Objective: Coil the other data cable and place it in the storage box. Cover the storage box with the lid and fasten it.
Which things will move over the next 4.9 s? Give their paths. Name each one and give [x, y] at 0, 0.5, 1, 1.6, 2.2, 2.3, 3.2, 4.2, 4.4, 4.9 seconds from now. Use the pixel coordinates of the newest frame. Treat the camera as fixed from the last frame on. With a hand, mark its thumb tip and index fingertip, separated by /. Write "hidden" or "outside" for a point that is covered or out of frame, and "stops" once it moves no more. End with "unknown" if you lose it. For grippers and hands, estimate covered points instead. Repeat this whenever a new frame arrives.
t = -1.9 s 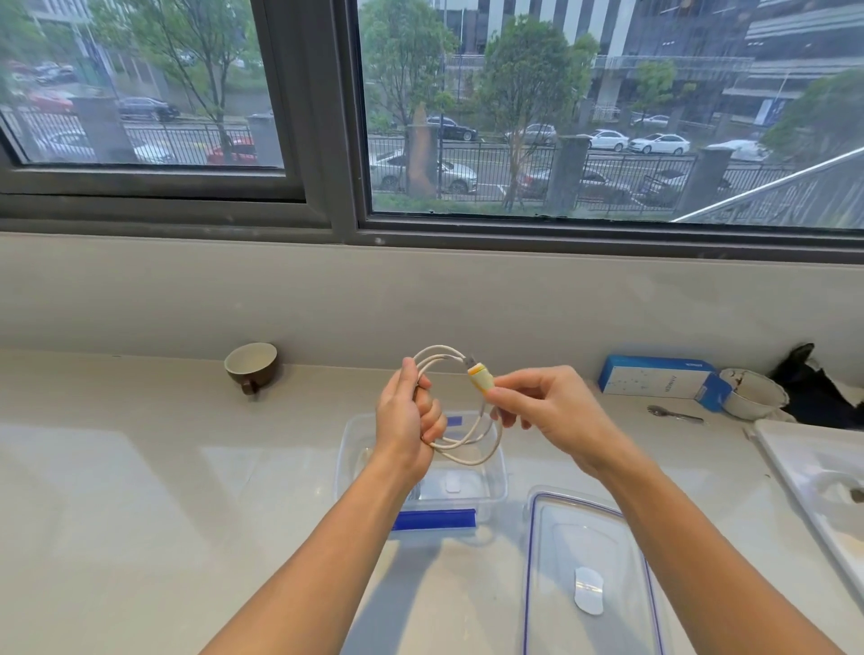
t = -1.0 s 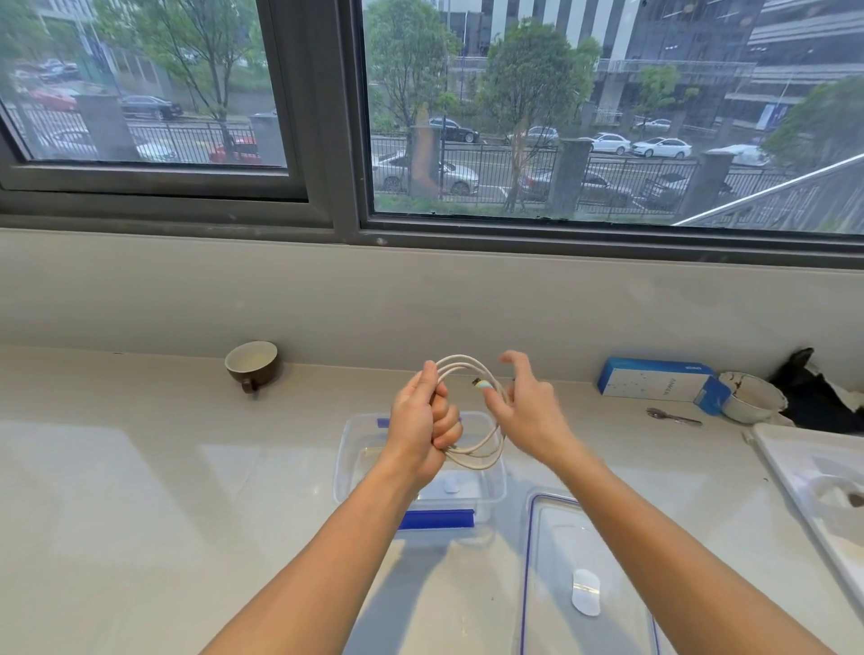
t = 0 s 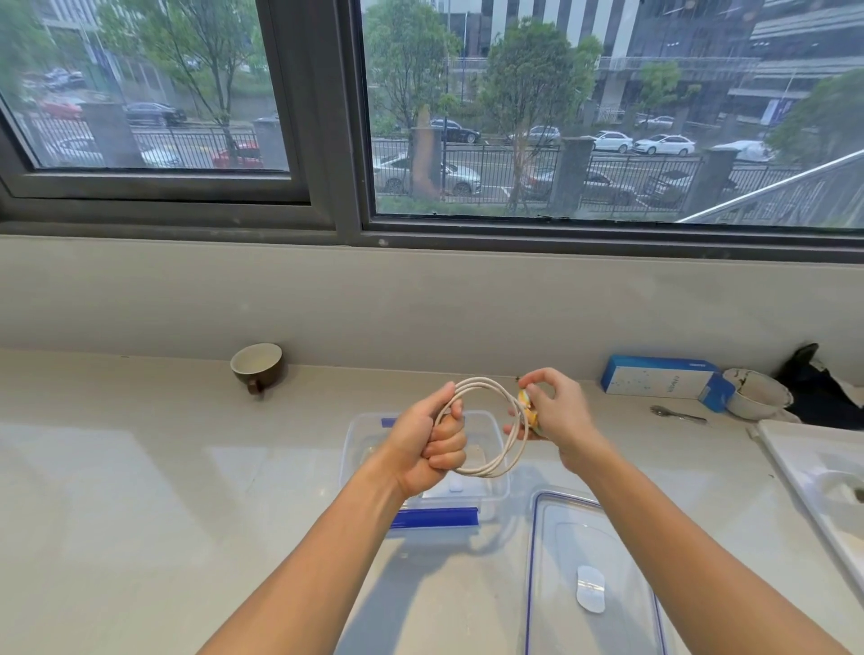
white data cable with yellow plugs: [481, 427] [475, 441] [460, 452] [429, 450] [443, 466] stops
left hand: [452, 387]/[457, 415] [443, 395]/[450, 423] [430, 424]/[432, 436] [405, 427]/[404, 431] [424, 441]/[427, 442] [427, 443]/[430, 445] [430, 441]/[430, 440] [510, 455]/[500, 466] [543, 489]/[537, 491] [531, 560]/[536, 542]
right hand: [531, 385]/[518, 389] [489, 407]/[501, 374] [483, 441]/[473, 415] [459, 446]/[461, 434] [474, 464]/[476, 461] [478, 469]/[478, 466] [477, 463]/[474, 457] [554, 464]/[560, 466] [615, 509]/[615, 512] [681, 620]/[674, 620]

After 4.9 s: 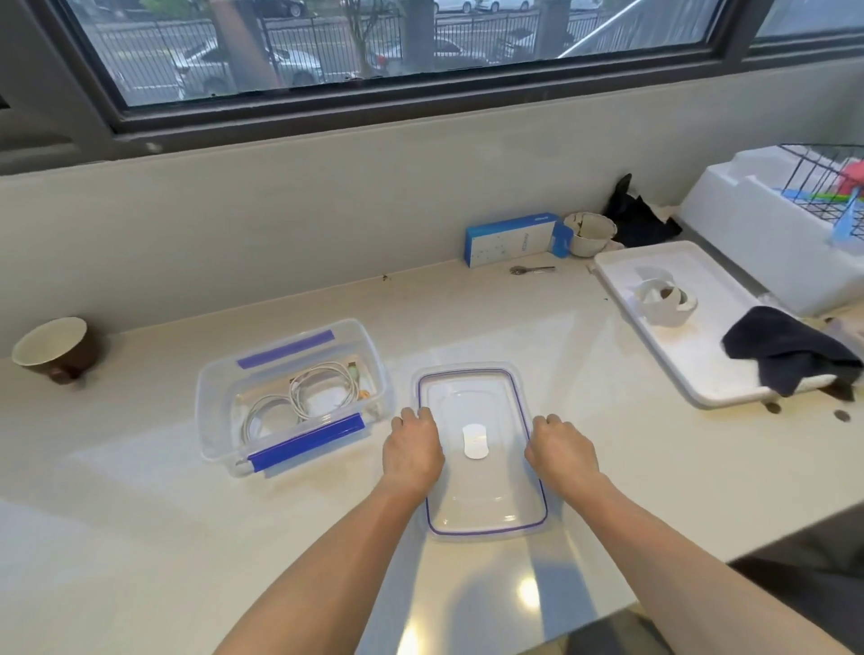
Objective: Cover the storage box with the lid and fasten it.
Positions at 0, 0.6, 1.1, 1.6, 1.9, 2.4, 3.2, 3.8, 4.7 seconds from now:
clear lid with blue seal: [477, 448] [483, 427] [408, 330] [289, 283] [291, 306] [280, 318] [303, 383] stops
left hand: [419, 439]/[421, 422] [420, 419]/[414, 395] [355, 332]/[344, 309] [234, 317]/[239, 284] [225, 353]/[246, 328] [166, 345]/[126, 334] [213, 394]/[204, 388] [208, 395]/[198, 396] [271, 335]/[252, 342]
right hand: [544, 437]/[540, 439] [556, 434]/[544, 430] [481, 354]/[468, 351] [381, 255]/[368, 282] [331, 240]/[321, 267] [350, 290]/[335, 278] [361, 346]/[372, 347] [364, 341]/[377, 349] [342, 385]/[349, 412]

